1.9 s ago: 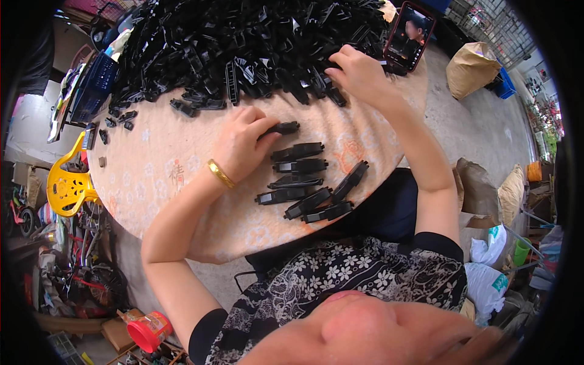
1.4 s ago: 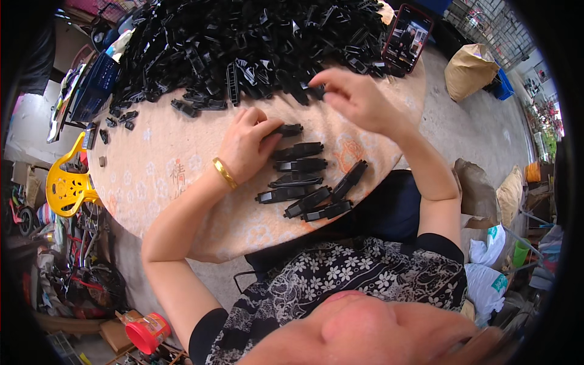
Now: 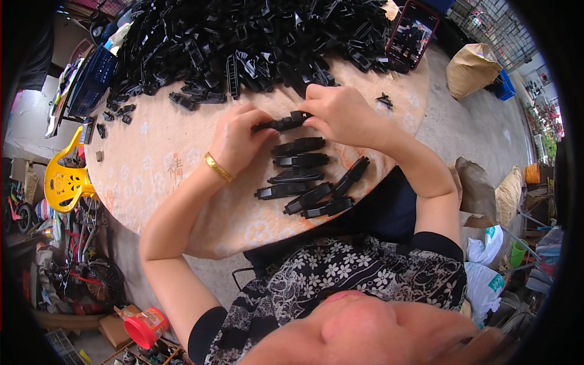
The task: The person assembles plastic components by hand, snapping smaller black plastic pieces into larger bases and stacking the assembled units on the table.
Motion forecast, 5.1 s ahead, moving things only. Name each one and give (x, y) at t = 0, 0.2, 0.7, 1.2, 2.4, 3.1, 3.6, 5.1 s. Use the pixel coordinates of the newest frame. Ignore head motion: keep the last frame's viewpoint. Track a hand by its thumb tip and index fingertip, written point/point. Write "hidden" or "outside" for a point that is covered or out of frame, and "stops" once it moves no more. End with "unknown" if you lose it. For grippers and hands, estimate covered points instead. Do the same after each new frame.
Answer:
black plastic base: (276, 124) (277, 124) (278, 128) (285, 127) (286, 126) (299, 144) stops
black plastic base: (233, 78) (233, 78) (233, 78) (233, 78) (233, 78) (231, 96) (266, 110) (285, 121)
small black plastic clip: hidden hidden hidden hidden hidden hidden (305, 84) (292, 120)
left hand: (270, 133)/(268, 123) (271, 132)/(268, 123) (272, 132)/(267, 123) (276, 134)/(271, 125) (279, 134)/(275, 124) (237, 99)/(234, 84) (264, 119)/(261, 106) (276, 129)/(273, 121)
right hand: (309, 122)/(305, 111) (306, 123)/(306, 114) (302, 123)/(304, 115) (299, 131)/(296, 121) (298, 131)/(291, 116) (323, 67)/(322, 60) (317, 89)/(310, 84) (303, 123)/(296, 112)

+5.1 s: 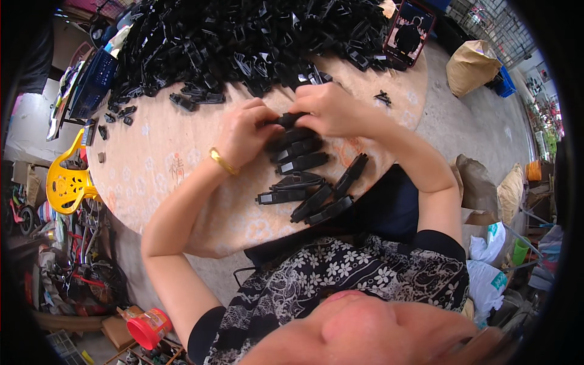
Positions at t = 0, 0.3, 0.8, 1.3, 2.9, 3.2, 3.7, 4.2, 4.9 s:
black plastic base: (283, 120) (294, 127) (330, 154) stops
black plastic base: hidden hidden (278, 108) (276, 119) (274, 119) (256, 120) (277, 122) (280, 128) (300, 145)
small black plastic clip: hidden hidden hidden hidden (310, 101) (300, 133) (292, 114) (287, 126) hidden
left hand: (275, 128)/(272, 120) (282, 134)/(281, 125) (265, 112)/(282, 83) (267, 129)/(272, 111) (271, 131)/(273, 109) (263, 122)/(265, 109) (272, 128)/(271, 116) (271, 137)/(268, 127) (250, 107)/(250, 87)
right hand: (302, 122)/(294, 111) (303, 113)/(301, 100) (303, 111)/(294, 93) (301, 108)/(288, 89) (318, 112)/(310, 97) (309, 139)/(298, 127) (300, 121)/(295, 107) (292, 135)/(288, 124) (307, 97)/(301, 81)

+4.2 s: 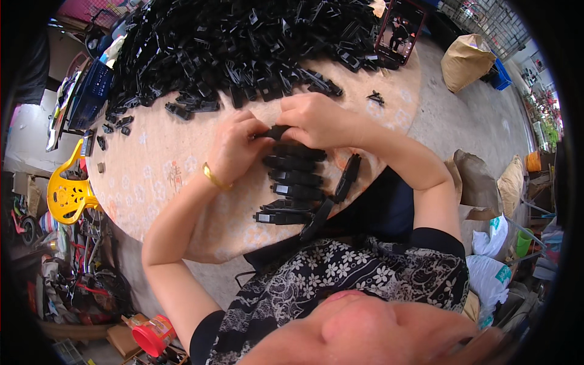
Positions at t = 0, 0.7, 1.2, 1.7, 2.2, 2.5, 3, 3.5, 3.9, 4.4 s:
black plastic base: (274, 133) (293, 150) stops
black plastic base: hidden hidden hidden hidden hidden (229, 97) (261, 124) (276, 131) (255, 123) (269, 130)
small black plastic clip: hidden hidden hidden hidden hidden (306, 112) (295, 113) (299, 122) (295, 127) (291, 125)
left hand: (267, 142)/(264, 132) (245, 113)/(244, 93) (256, 126)/(269, 107) (245, 111)/(259, 89) (237, 106)/(228, 91) (229, 103)/(225, 91) (247, 132)/(245, 123) (267, 140)/(275, 122) (248, 128)/(255, 110) (266, 137)/(264, 125)
right hand: (287, 140)/(283, 129) (301, 100)/(294, 85) (318, 79)/(314, 66) (298, 83)/(288, 75) (313, 119)/(304, 114) (311, 124)/(299, 111) (297, 121)/(292, 107) (304, 131)/(295, 116) (302, 137)/(294, 125) (302, 133)/(295, 121)

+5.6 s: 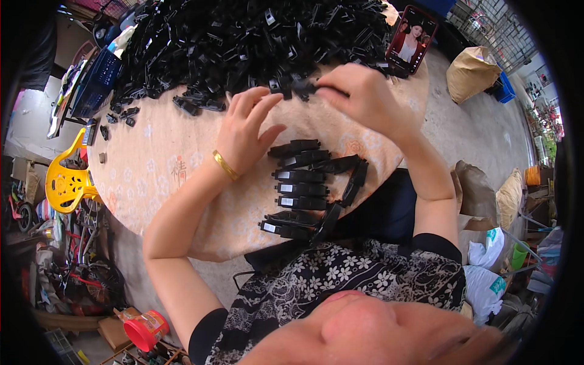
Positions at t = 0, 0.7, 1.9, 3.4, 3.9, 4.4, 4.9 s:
black plastic base: hidden (290, 131) (285, 131) (287, 132) (304, 139) stops
black plastic base: hidden hidden hidden hidden (307, 83) (271, 123) (273, 123)
small black plastic clip: hidden hidden (289, 117) (294, 129) hidden hidden hidden
left hand: (278, 122)/(279, 101) (277, 137)/(278, 123) (278, 137)/(275, 125) (282, 140)/(279, 130) (282, 132)/(283, 118) (268, 130)/(271, 114) (270, 129)/(270, 117)
right hand: (322, 98)/(323, 86) (265, 117)/(245, 100) (297, 123)/(285, 108) (301, 130)/(298, 120) (324, 86)/(317, 70) (288, 112)/(275, 94) (312, 105)/(304, 97)

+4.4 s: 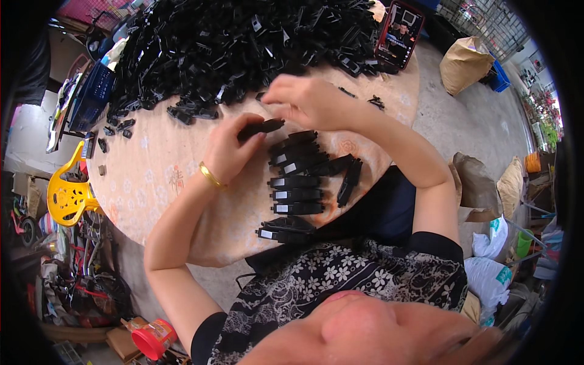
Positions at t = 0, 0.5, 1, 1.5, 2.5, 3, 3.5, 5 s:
black plastic base: (262, 128) (260, 128) (264, 128) (265, 126) (276, 132) (290, 137) stops
black plastic base: hidden hidden hidden hidden (323, 86) (336, 79) (262, 125) (264, 122)
small black plastic clip: hidden hidden (299, 126) (289, 117) hidden hidden hidden hidden
small black plastic clip: hidden hidden (288, 93) (288, 93) (288, 93) (288, 93) (289, 96) (281, 113)
left hand: (260, 135)/(262, 119) (262, 134)/(261, 122) (262, 134)/(261, 122) (265, 134)/(263, 121) (267, 139)/(267, 127) (272, 137)/(275, 127) (265, 132)/(262, 119) (260, 130)/(254, 122)
right hand: (278, 117)/(264, 99) (302, 108)/(293, 100) (308, 134)/(292, 126) (294, 124)/(290, 112) (319, 99)/(320, 82) (345, 88)/(340, 75) (306, 112)/(298, 91) (290, 116)/(289, 107)

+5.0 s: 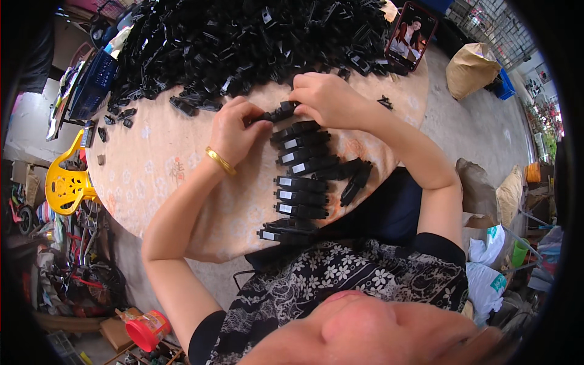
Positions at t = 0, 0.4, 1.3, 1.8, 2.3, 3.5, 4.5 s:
black plastic base: (272, 116) (293, 121) (296, 131) stops
black plastic base: hidden hidden (248, 122) (251, 112) (266, 115) (287, 124) (287, 124)
black plastic base: hidden hidden hidden hidden hidden (240, 94) (262, 120)
small black plastic clip: hidden hidden (288, 85) (279, 115) (287, 105) hidden hidden
small black plastic clip: hidden hidden hidden hidden hidden (287, 80) (291, 96)
left hand: (266, 124)/(261, 116) (280, 130)/(276, 123) (248, 122)/(248, 105) (241, 117)/(244, 105) (261, 124)/(254, 114) (244, 101)/(240, 86) (246, 117)/(263, 105)
right hand: (298, 111)/(297, 103) (291, 104)/(294, 96) (291, 95)/(285, 80) (285, 128)/(272, 113) (297, 108)/(286, 97) (287, 86)/(286, 74) (294, 104)/(291, 92)

